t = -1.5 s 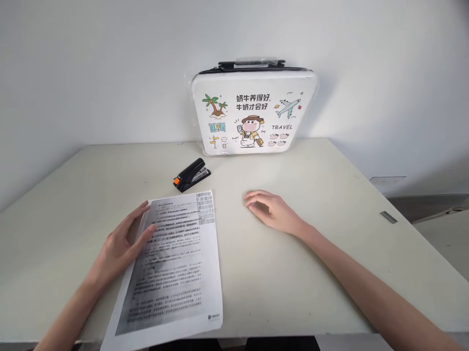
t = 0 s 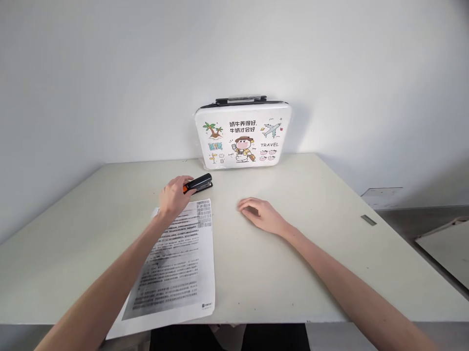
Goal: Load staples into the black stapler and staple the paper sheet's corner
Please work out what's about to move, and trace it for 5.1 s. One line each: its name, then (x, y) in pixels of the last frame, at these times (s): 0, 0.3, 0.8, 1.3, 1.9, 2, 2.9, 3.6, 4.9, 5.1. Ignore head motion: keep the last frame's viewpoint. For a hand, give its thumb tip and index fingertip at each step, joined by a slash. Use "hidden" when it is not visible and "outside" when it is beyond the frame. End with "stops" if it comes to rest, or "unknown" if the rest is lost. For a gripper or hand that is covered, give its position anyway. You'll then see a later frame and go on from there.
black stapler: (197, 184) (235, 187) (257, 196) (253, 208) (249, 218) (250, 218) (254, 218) stops
left hand: (193, 189)/(192, 181) (230, 192)/(230, 182) (231, 231)/(235, 211) (193, 229)/(191, 210) (229, 226)/(234, 218) (236, 227)/(238, 221) (239, 224)/(236, 222) (208, 218)/(209, 216) (178, 192)/(183, 187) (176, 194)/(182, 190)
right hand: (244, 212)/(239, 215) (244, 200)/(235, 195) (252, 192)/(251, 195) (245, 212)/(258, 214) (241, 222)/(249, 221) (245, 209)/(249, 219) (256, 192)/(253, 203) (252, 199)/(252, 206) stops

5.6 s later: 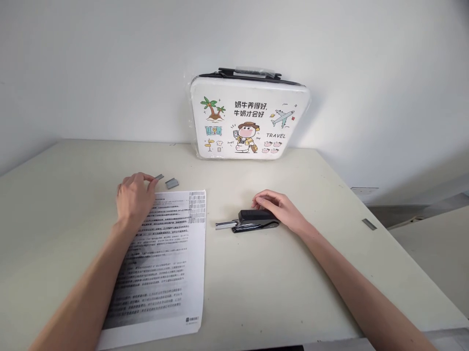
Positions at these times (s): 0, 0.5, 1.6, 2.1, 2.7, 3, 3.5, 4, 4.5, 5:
black stapler: (258, 219) (258, 219) (256, 219) (257, 220) (257, 219) (255, 221) (247, 233) stops
short silver staple strip: (158, 177) (208, 190) (224, 223) (224, 223) (224, 225) (228, 234) hidden hidden hidden hidden
left hand: (156, 180)/(154, 183) (204, 192)/(210, 198) (227, 226)/(228, 223) (227, 226)/(228, 224) (219, 234)/(222, 227) (224, 243)/(227, 239) (236, 249)/(234, 233) (236, 247)/(233, 233) (236, 249)/(230, 233) (185, 256)/(194, 240)
right hand: (257, 198)/(254, 205) (256, 198)/(255, 206) (256, 198)/(254, 206) (256, 198)/(255, 206) (259, 196)/(257, 203) (261, 192)/(257, 203) (253, 200)/(250, 214) (251, 202)/(249, 215) (250, 204)/(246, 217) (251, 206)/(246, 218)

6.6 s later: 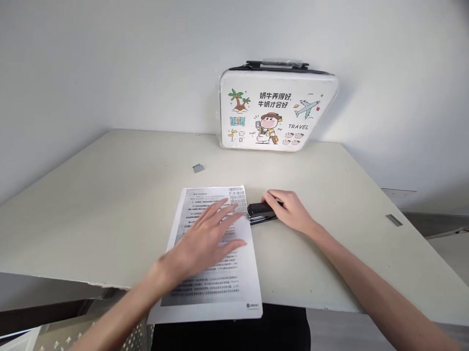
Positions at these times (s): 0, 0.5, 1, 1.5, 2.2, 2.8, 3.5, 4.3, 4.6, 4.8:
left hand: (242, 243)/(245, 216) (256, 230)/(257, 197) (256, 229)/(251, 199) (256, 230)/(252, 199) unknown
right hand: (265, 195)/(268, 210) (260, 196)/(259, 206) (263, 196)/(256, 203) (251, 191)/(240, 196) (242, 195)/(238, 203) (243, 192)/(240, 202) (241, 197)/(238, 200) (242, 201)/(235, 198) (239, 202)/(235, 196) (239, 202)/(235, 195)

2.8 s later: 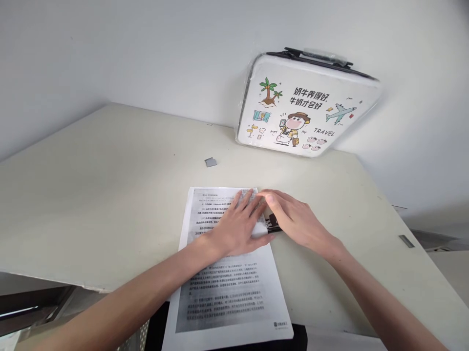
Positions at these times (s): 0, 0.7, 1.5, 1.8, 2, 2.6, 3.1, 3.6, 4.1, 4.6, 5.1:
black stapler: (281, 220) (280, 222) (282, 218) (284, 217) (287, 216) (284, 221) (298, 202) (312, 190) (316, 189) stops
printed paper sheets: (226, 258) (226, 258) (226, 258) (226, 258) (226, 258) (226, 258) (225, 259) (240, 226) (354, 216) stops
left hand: (277, 239)/(271, 202) (278, 238)/(269, 202) (274, 237)/(270, 200) (273, 239)/(268, 202) (273, 239)/(269, 201) (275, 239)/(267, 203) (273, 236)/(271, 197) (288, 210)/(283, 183) (239, 213)/(248, 184) (220, 227)/(228, 192) (228, 222)/(235, 187)
right hand: (269, 196)/(259, 206) (264, 201)/(256, 203) (263, 205)/(252, 200) (259, 206)/(251, 198) (258, 206)/(251, 196) (280, 214)/(267, 211) (298, 206)/(299, 198) (312, 193)/(313, 189) (316, 191)/(318, 188) stops

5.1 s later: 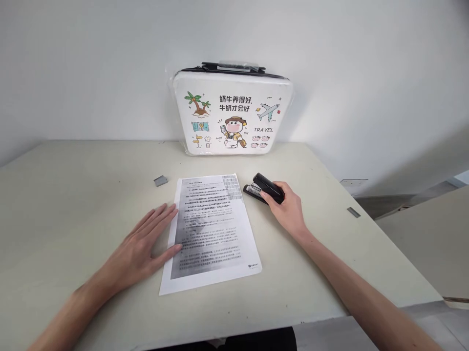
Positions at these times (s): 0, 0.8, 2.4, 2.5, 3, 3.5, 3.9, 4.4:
black stapler: (265, 190) (265, 189) (257, 197) (258, 196) (248, 204) (243, 210) stops
left hand: (178, 247)/(178, 209) (177, 248)/(182, 215) (274, 207)/(276, 209) (267, 213)/(270, 215) (208, 187)/(211, 192) (208, 192)/(212, 198) (207, 192)/(211, 196) (195, 186)/(199, 190)
right hand: (263, 192)/(268, 188) (263, 192)/(269, 187) (257, 201)/(259, 194) (258, 200)/(261, 193) (248, 208)/(250, 200) (250, 206)/(246, 203) (265, 196)/(256, 195) (267, 201)/(257, 194)

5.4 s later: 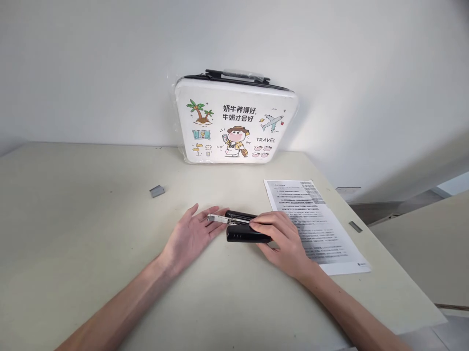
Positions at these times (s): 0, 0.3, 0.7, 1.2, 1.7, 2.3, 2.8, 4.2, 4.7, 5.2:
black stapler: (250, 227) (249, 230) (250, 228) (251, 229) (252, 226) (256, 219) stops
short silver staple strip: (215, 217) hidden hidden hidden (210, 222) (212, 228) (213, 233) hidden hidden hidden
left hand: (203, 203)/(220, 209) (205, 206)/(224, 210) (206, 207)/(224, 209) (208, 209)/(224, 210) (214, 213)/(219, 216) (214, 214)/(217, 209) (229, 234)/(233, 216) (210, 207)/(218, 212) (212, 209)/(219, 215) (214, 210)/(220, 212)
right hand: (259, 231)/(249, 230) (257, 234)/(242, 240) (255, 236)/(243, 239) (255, 236)/(244, 240) (256, 233)/(247, 236) (267, 224)/(253, 228) (267, 225)/(253, 229) (267, 227)/(251, 228) stops

